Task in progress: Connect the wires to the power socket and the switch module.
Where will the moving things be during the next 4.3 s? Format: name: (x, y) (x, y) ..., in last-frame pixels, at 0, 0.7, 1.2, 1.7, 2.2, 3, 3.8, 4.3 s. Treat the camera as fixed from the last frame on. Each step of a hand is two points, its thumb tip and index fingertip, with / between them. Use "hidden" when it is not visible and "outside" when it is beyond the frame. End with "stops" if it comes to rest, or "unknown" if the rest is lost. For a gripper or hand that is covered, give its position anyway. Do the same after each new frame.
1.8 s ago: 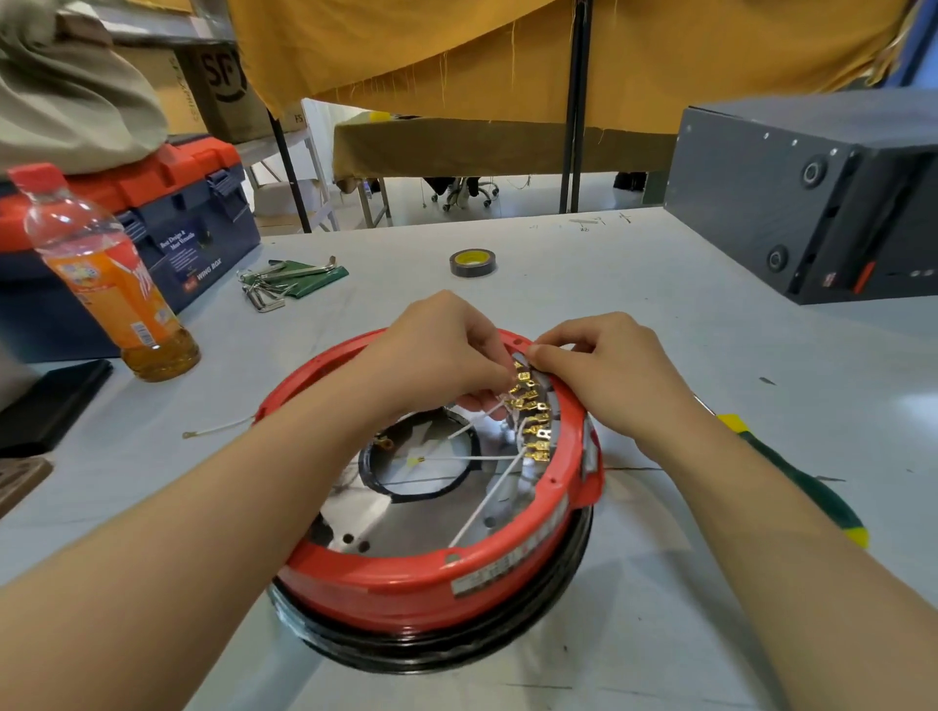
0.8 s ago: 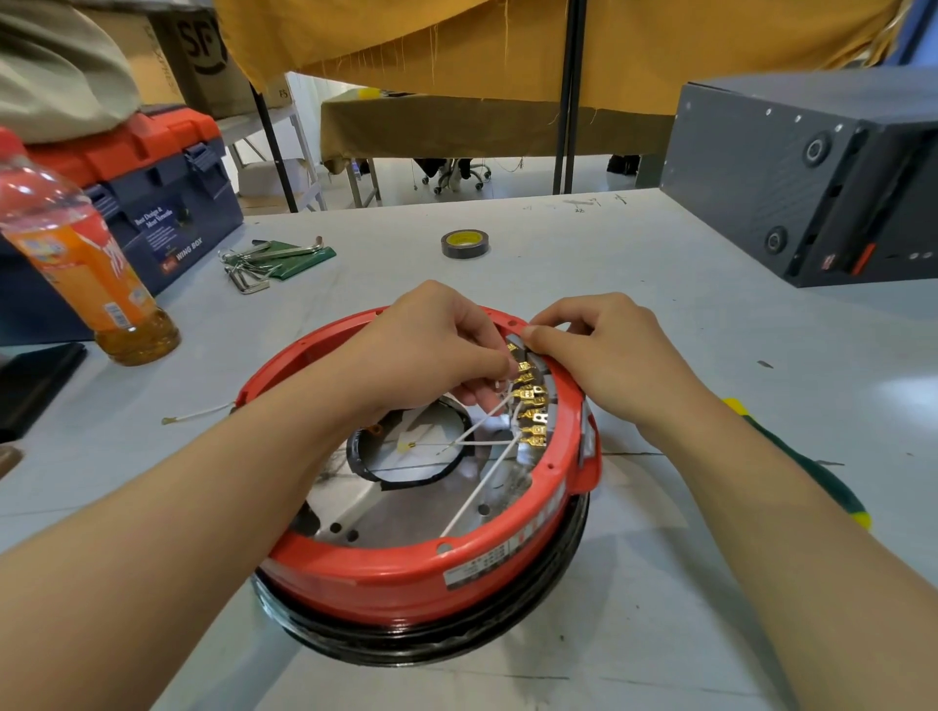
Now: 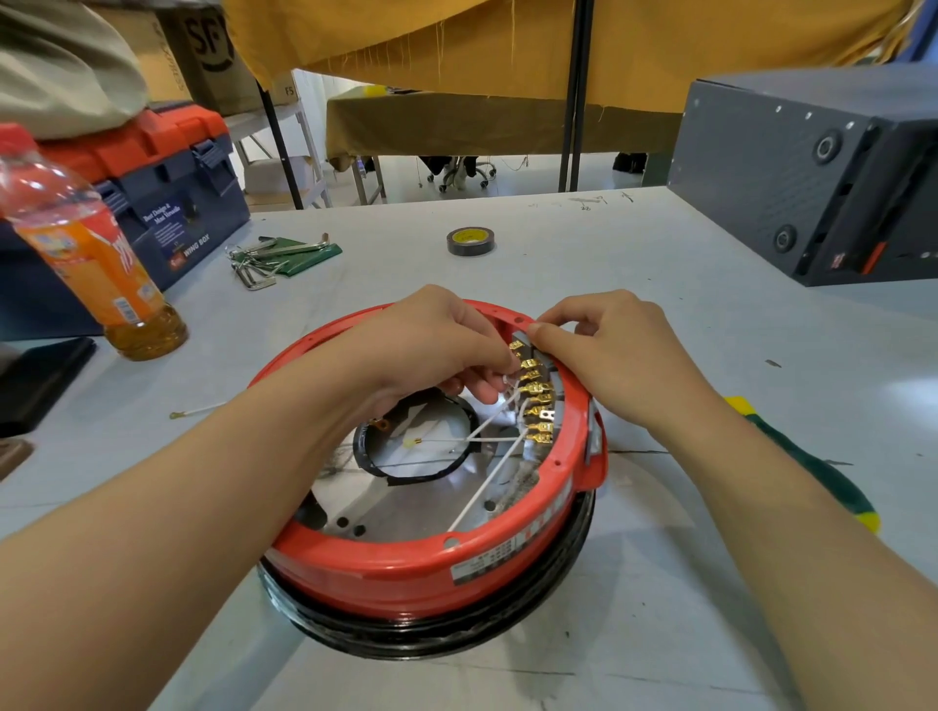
left hand: (507, 367)/(513, 379) (512, 360)/(519, 375) (543, 360)/(534, 366) (537, 390)/(539, 388) (527, 389)/(535, 391) (533, 391)/(537, 393) (535, 388)/(540, 395) (530, 379)/(540, 389)

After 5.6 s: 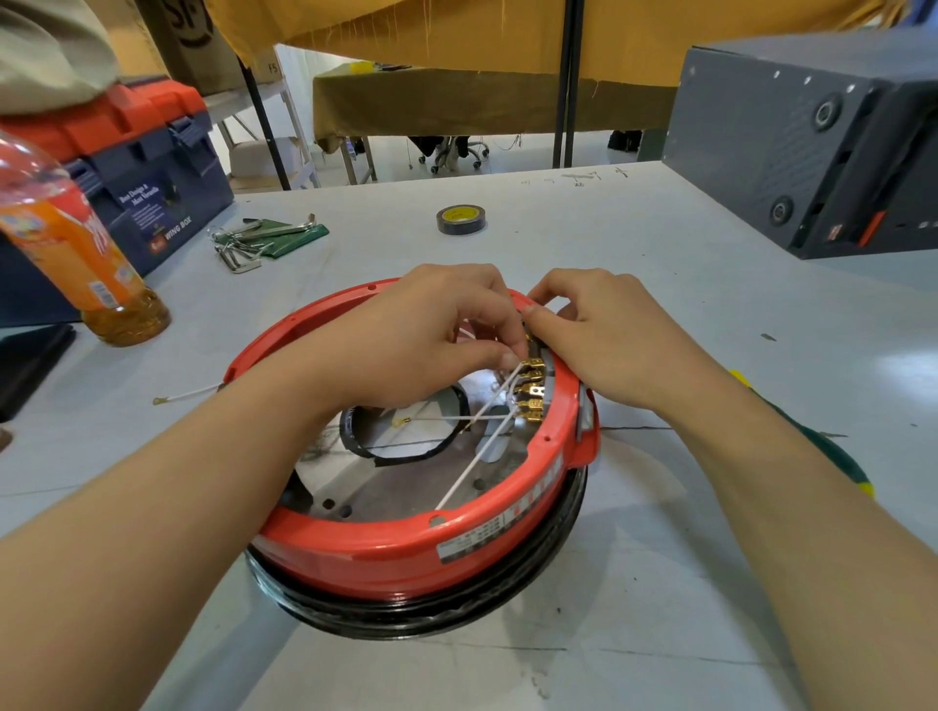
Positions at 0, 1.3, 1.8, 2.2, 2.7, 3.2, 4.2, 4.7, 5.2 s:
white wire with brass terminals: (490, 400) (382, 370) (382, 370) (382, 370) (382, 370) hidden hidden hidden hidden
white wire with brass terminals: (192, 393) (196, 378) (220, 375) (179, 296) (305, 323) (477, 359) (488, 367) (499, 368) (501, 370)
left hand: (521, 358)/(533, 366) (215, 385)/(230, 360) (227, 360)/(234, 367) (243, 306)/(237, 284) (352, 330)/(363, 307) (496, 355)/(500, 353) (503, 366)/(514, 354) (509, 361)/(524, 358) (513, 362)/(523, 358)
right hand: (517, 296)/(514, 307) (511, 305)/(502, 314) (510, 305)/(501, 318) (515, 306)/(506, 310) (513, 299)/(508, 302) (505, 311)/(511, 308) (513, 289)/(513, 291) stops

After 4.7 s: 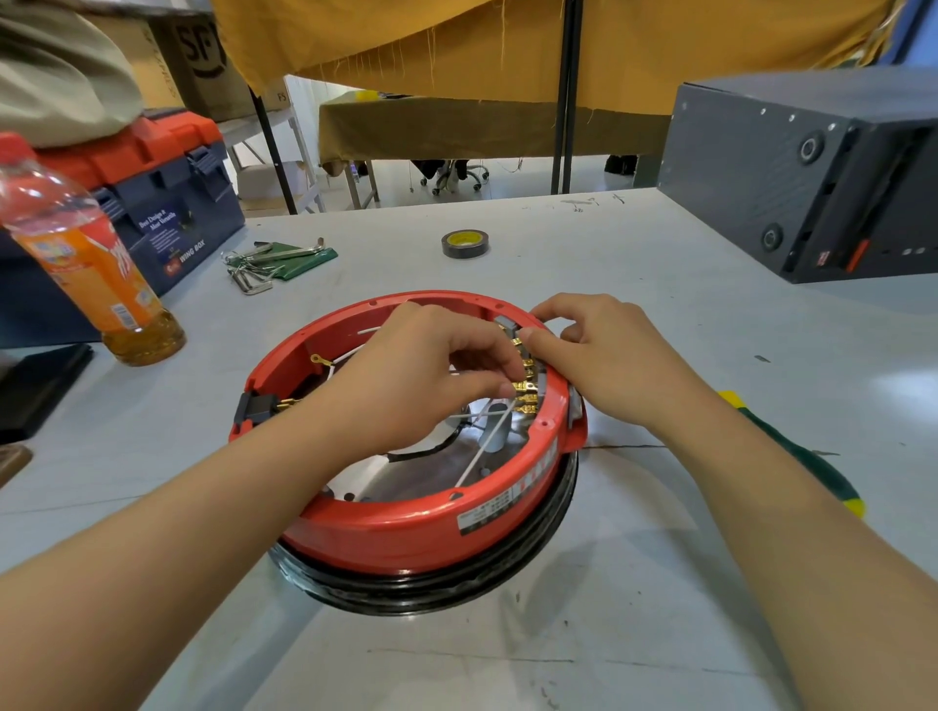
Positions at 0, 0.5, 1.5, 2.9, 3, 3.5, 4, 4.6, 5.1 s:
left hand: (516, 382)/(530, 379) (520, 383)/(529, 379) (517, 387)/(524, 381) (512, 380)/(520, 383) (513, 378)/(521, 383) (518, 377)/(527, 384) (522, 382)/(527, 385) (517, 377)/(535, 374) (413, 366)/(413, 332)
right hand: (519, 314)/(515, 319) (521, 314)/(516, 319) (524, 314)/(519, 315) (524, 315)/(519, 315) (525, 314)/(521, 315) (522, 312)/(518, 316) (554, 365)/(519, 320) (557, 360)/(520, 325) (510, 362)/(532, 359)

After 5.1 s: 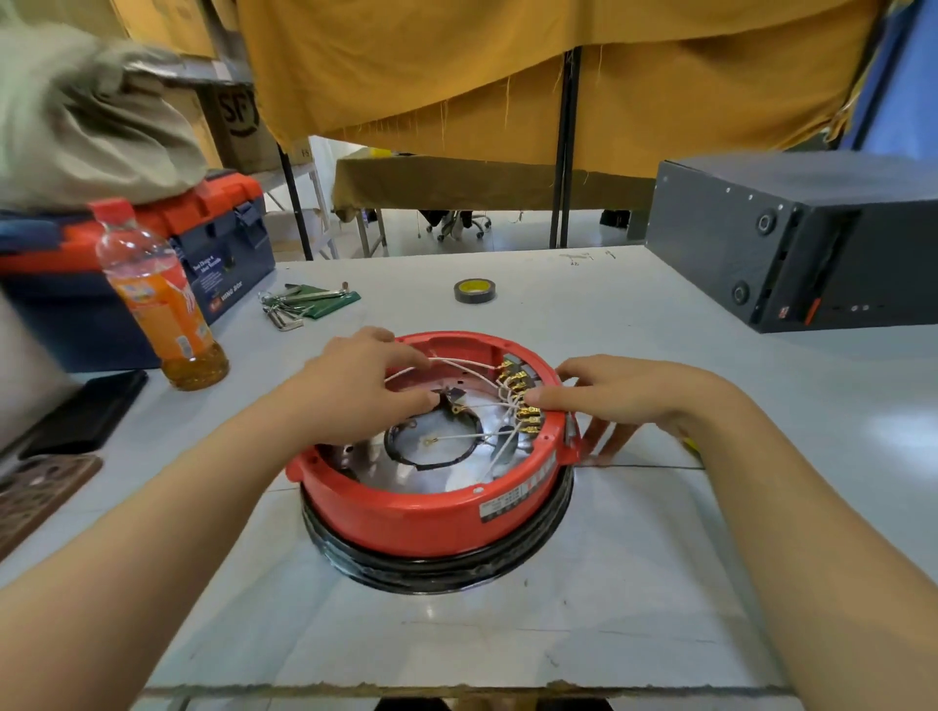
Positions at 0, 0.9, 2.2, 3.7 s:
red and black round cooker base: (435, 459) (450, 408) (476, 402) (499, 427)
left hand: (439, 391)/(437, 364) (414, 363)/(387, 317) (372, 342)/(373, 399) (384, 401)/(398, 399)
right hand: (518, 390)/(535, 390) (519, 305)/(540, 305) (557, 321)/(598, 240) (610, 403)/(625, 355)

